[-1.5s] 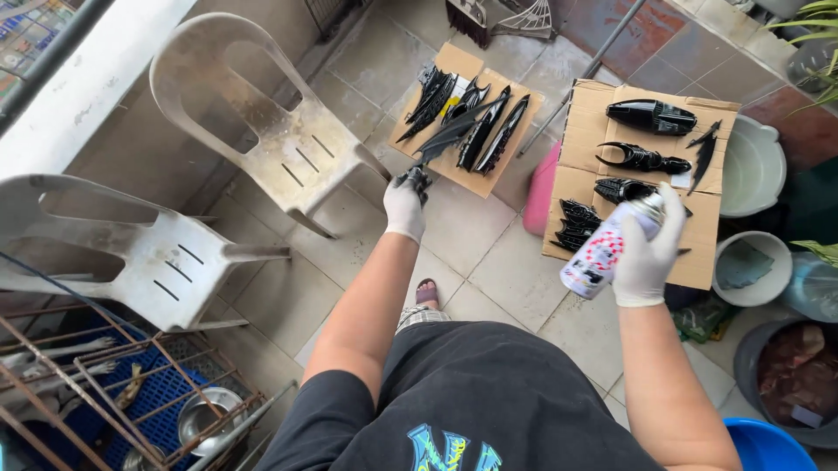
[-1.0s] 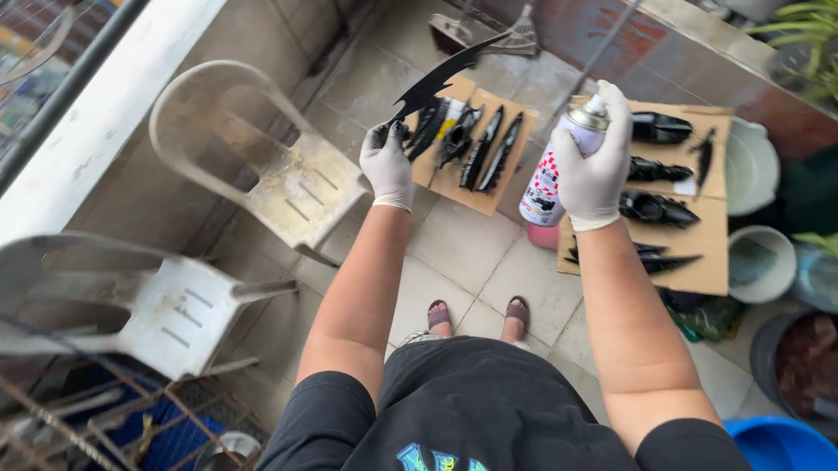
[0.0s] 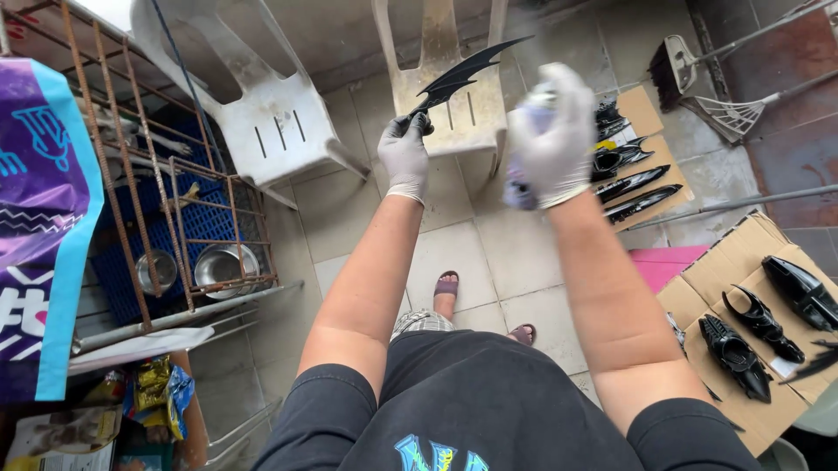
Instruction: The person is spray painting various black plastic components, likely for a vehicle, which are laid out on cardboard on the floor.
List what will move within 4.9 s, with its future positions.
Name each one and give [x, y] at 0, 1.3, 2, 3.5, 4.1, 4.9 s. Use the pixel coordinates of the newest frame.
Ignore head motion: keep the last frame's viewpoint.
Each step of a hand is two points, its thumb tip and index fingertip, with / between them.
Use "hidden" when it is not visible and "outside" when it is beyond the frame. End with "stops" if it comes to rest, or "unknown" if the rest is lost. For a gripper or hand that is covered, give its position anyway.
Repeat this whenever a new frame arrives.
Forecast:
spray paint can: [529, 147] [569, 365] outside outside outside outside
black ribbed bat wing piece: [458, 76] [574, 151] [634, 316] [638, 358] [627, 367] [624, 383]
left hand: [419, 114]/[417, 117] [513, 184]/[509, 185] [569, 332]/[565, 332] [587, 354]/[584, 352] [586, 366]/[581, 364] [572, 372]/[572, 380]
right hand: [529, 113]/[550, 70] [545, 327]/[576, 295] outside outside/[622, 470] outside outside

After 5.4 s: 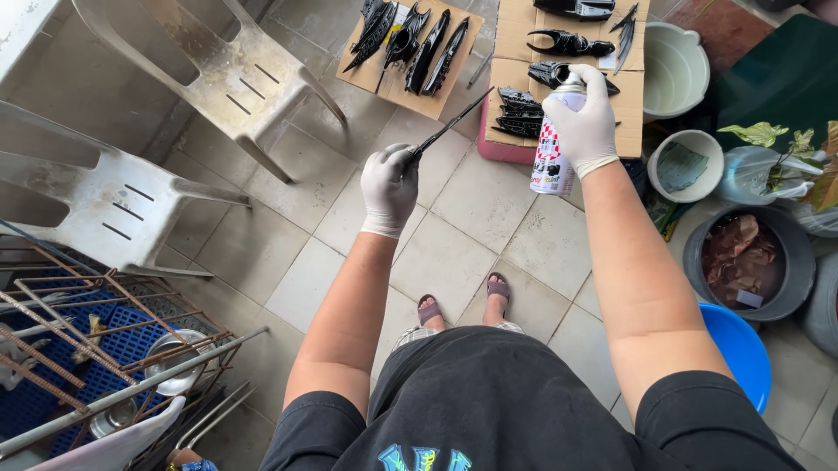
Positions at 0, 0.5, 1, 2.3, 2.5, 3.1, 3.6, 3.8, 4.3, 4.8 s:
spray paint can: [557, 139] [494, 242] [548, 188] [468, 255] [518, 265] [555, 267] [591, 255] [619, 227] [673, 151] [674, 125]
black ribbed bat wing piece: [448, 126] [430, 124] [404, 131] [425, 122] [421, 127] [431, 124] [453, 82] [460, 56] [497, 25] [491, 44]
left hand: [414, 155]/[415, 150] [395, 147]/[391, 148] [370, 173]/[369, 174] [391, 170]/[393, 170] [386, 164]/[383, 166] [394, 161]/[397, 163] [430, 125]/[430, 125] [452, 93]/[451, 91] [492, 66]/[491, 59] [483, 84]/[486, 71]
right hand: [550, 105]/[565, 73] [465, 219]/[474, 162] [541, 151]/[572, 108] [444, 241]/[451, 192] [498, 243]/[517, 199] [547, 241]/[575, 209] [580, 228]/[603, 203] [605, 200]/[625, 176] [674, 125]/[690, 115] [671, 102]/[684, 95]

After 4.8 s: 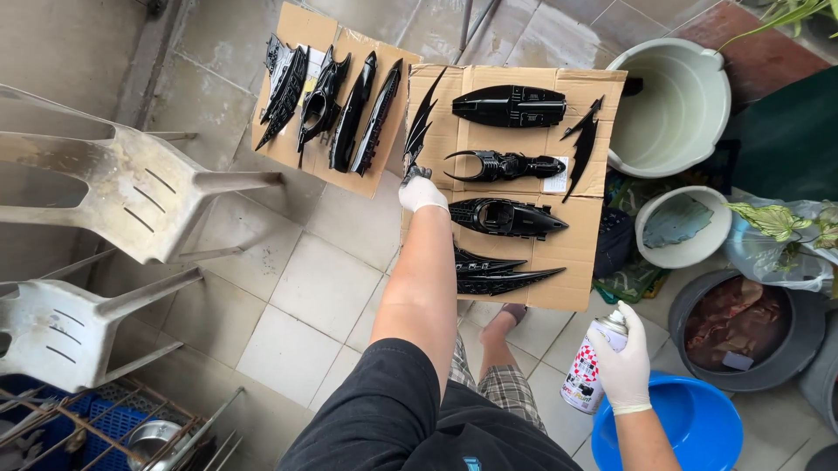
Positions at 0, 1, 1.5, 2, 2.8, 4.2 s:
spray paint can: [593, 362] [597, 360] [595, 356] [595, 354] [602, 353] [630, 392]
left hand: [411, 182]/[413, 168] [416, 187]/[410, 177] [436, 199]/[433, 189] [437, 199]/[433, 185] [463, 233]/[463, 223] [543, 122]/[549, 127]
right hand: [593, 332]/[620, 305] [598, 330]/[624, 304] [597, 326]/[623, 299] [597, 325]/[624, 298] [602, 319]/[636, 293] [647, 370]/[664, 358]

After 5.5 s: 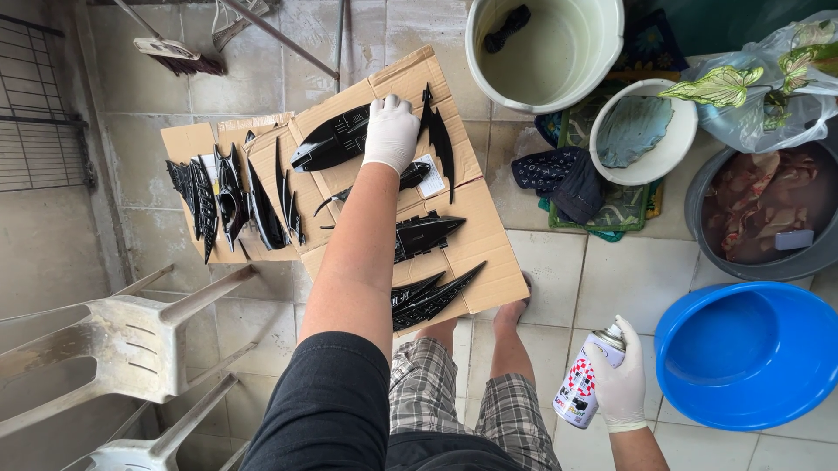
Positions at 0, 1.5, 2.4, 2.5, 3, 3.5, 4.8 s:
spray paint can: [587, 378] [589, 378] outside outside outside outside outside
black bat fin piece with side strut: [440, 141] [433, 140] outside outside outside outside outside
left hand: [397, 135]/[408, 135] [387, 143]/[388, 137] outside outside outside outside outside
right hand: [592, 346]/[617, 320] [592, 345]/[618, 312] outside outside outside outside outside

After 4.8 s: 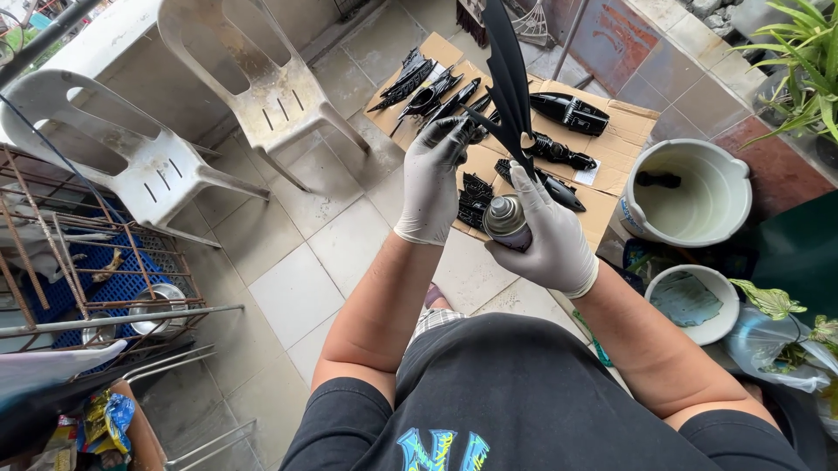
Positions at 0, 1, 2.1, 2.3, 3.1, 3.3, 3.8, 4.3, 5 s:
spray paint can: [509, 225] [599, 252] [284, 150] [272, 152] [247, 154] [293, 230] [236, 128] [241, 141] [236, 136]
black bat fin piece with side strut: [508, 76] [354, 179] [302, 168] [303, 169] [293, 164] [295, 159] [290, 154] [285, 148] [271, 144]
left hand: [465, 126]/[466, 122] [337, 207]/[340, 211] [287, 188]/[289, 189] [286, 192]/[290, 193] [277, 189]/[285, 190] [280, 184]/[286, 182] [274, 180]/[282, 182] [270, 174]/[277, 176] [257, 169]/[264, 174]
right hand: [490, 245]/[514, 164] [640, 215]/[633, 175] [275, 132]/[255, 93] [257, 137]/[239, 101] [233, 138]/[216, 112] [274, 216]/[265, 183] [221, 107]/[200, 82] [228, 126]/[210, 98] [226, 114]/[200, 81]

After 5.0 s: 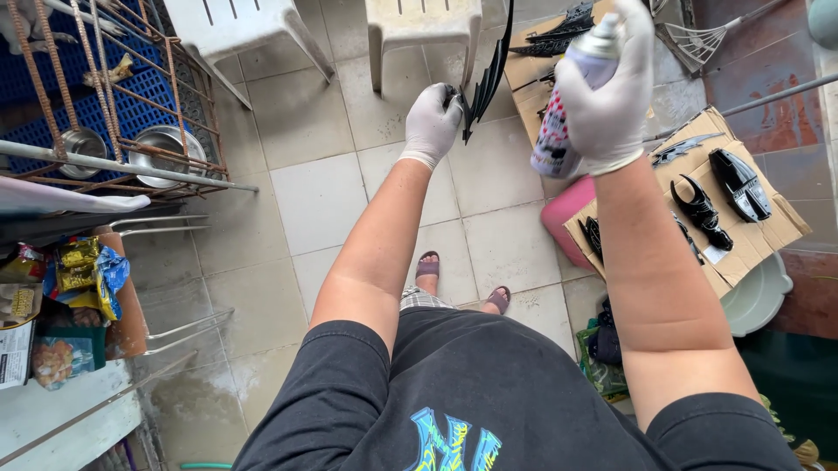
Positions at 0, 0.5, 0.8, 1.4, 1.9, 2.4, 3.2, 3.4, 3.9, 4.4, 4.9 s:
spray paint can: [572, 102] [513, 214] [550, 116] [520, 157] [523, 209] [518, 213] [551, 194] [585, 112] [591, 119] [548, 244] [569, 262]
black bat fin piece with side strut: [488, 79] [488, 73] [493, 77] [499, 73] [496, 68] [495, 63] [488, 95] [496, 98] [500, 97] [499, 88] [505, 74]
left hand: [455, 99]/[454, 107] [453, 97]/[452, 106] [459, 100]/[460, 105] [462, 95]/[463, 101] [460, 90]/[462, 95] [459, 87]/[463, 87] [464, 121]/[463, 116] [465, 128]/[461, 123] [472, 121]/[463, 121] [479, 108]/[479, 106] [478, 106]/[481, 101]
right hand: [571, 63]/[602, 11] [494, 188]/[502, 146] [542, 81]/[579, 20] [500, 133]/[515, 81] [501, 189]/[509, 141] [499, 186]/[505, 146] [531, 162]/[549, 117] [582, 72]/[599, 45] [582, 80]/[597, 43] [521, 214]/[534, 166] [546, 233]/[556, 182]

